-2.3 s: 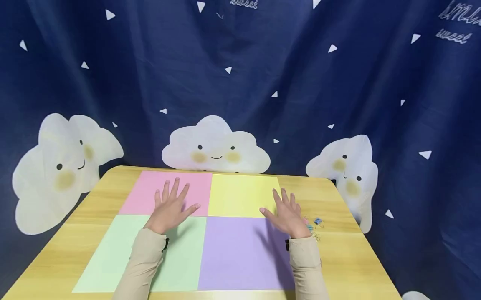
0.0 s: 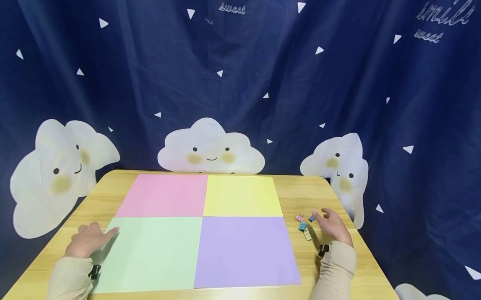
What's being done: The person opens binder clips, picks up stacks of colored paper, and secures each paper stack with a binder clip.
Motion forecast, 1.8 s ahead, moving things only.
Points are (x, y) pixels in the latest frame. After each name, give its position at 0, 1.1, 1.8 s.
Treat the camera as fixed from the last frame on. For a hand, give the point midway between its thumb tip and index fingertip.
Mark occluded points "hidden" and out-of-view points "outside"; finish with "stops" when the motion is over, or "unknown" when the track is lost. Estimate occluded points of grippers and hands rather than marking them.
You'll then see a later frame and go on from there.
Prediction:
right hand: (318, 211) (310, 231) (310, 232)

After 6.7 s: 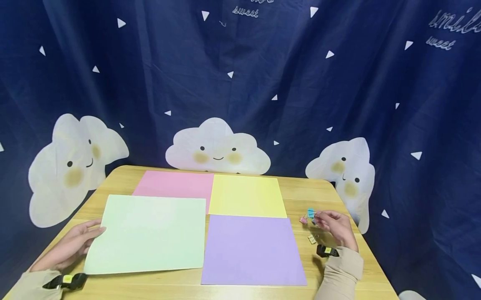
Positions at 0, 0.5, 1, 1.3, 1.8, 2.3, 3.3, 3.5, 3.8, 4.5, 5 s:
light green paper stack: (150, 233) (149, 229) (151, 222) (158, 217) (170, 207) (176, 205) (188, 201) (192, 201) (196, 201) (198, 201) (200, 202)
teal binder clip: (311, 213) (313, 210) (312, 210) (312, 209) (312, 208) (311, 207) (306, 205) (305, 205) (304, 205) (298, 203) (293, 202)
left hand: (101, 225) (98, 222) (105, 213) (109, 209) (126, 201) (128, 198) (145, 195) (149, 194) (151, 194) (153, 194) (157, 193)
right hand: (317, 214) (319, 212) (318, 211) (318, 211) (318, 210) (316, 209) (312, 207) (311, 207) (310, 207) (304, 204) (299, 203)

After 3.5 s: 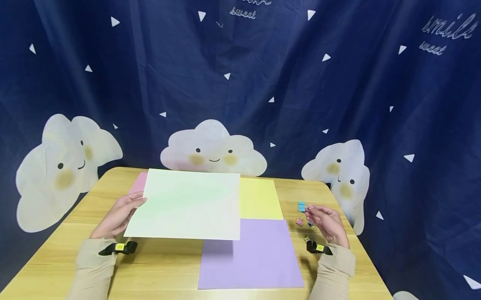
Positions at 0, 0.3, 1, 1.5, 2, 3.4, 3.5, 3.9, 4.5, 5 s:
light green paper stack: (188, 203) (192, 204) (194, 204) (196, 204) (199, 203) (210, 206) (211, 206) (213, 207) stops
teal binder clip: (301, 207) (301, 207) (295, 205) (290, 204) (283, 203) (270, 202) (270, 202) (269, 201) stops
left hand: (143, 197) (146, 197) (148, 196) (152, 196) (153, 196) (166, 197) (167, 197) (168, 197) stops
right hand: (308, 209) (307, 208) (301, 206) (296, 205) (288, 203) (275, 202) (275, 201) stops

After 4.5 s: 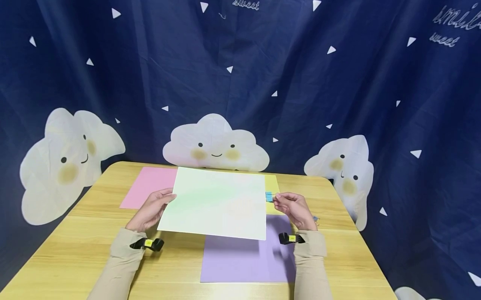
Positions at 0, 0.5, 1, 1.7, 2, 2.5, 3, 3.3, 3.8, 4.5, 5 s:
right hand: (275, 197) (274, 196) (273, 196) (270, 197) (271, 197) (271, 196) (272, 194) (271, 192) (269, 190) (264, 193) (259, 197)

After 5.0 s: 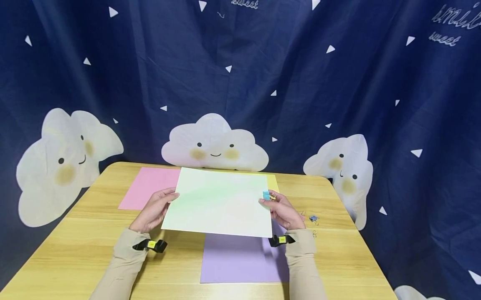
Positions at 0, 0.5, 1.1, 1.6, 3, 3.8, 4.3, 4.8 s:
light green paper stack: (220, 202) (222, 202) (223, 202) (222, 203) (199, 205) (180, 216) (169, 224) (164, 233)
teal binder clip: (267, 195) (267, 196) (268, 196) (268, 196) (247, 195) (228, 206) (218, 215) (212, 223)
left hand: (174, 192) (175, 191) (178, 192) (176, 192) (149, 196) (129, 204) (119, 214) (116, 221)
right hand: (259, 197) (260, 198) (261, 198) (261, 198) (241, 198) (225, 207) (216, 215) (211, 222)

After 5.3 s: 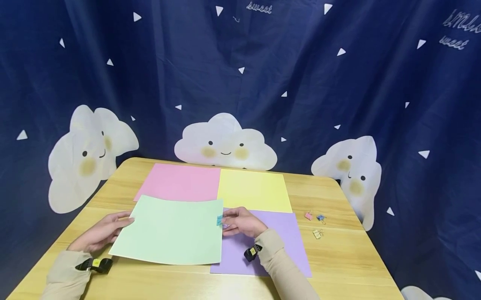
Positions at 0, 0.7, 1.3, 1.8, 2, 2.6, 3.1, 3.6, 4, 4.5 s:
left hand: (129, 217) (128, 223) (126, 223) (126, 223) (124, 223) (118, 218) (116, 212) (121, 199) (125, 188) (128, 180)
right hand: (219, 221) (219, 224) (219, 224) (220, 224) (220, 225) (224, 221) (235, 216) (258, 207) (280, 199) (295, 197)

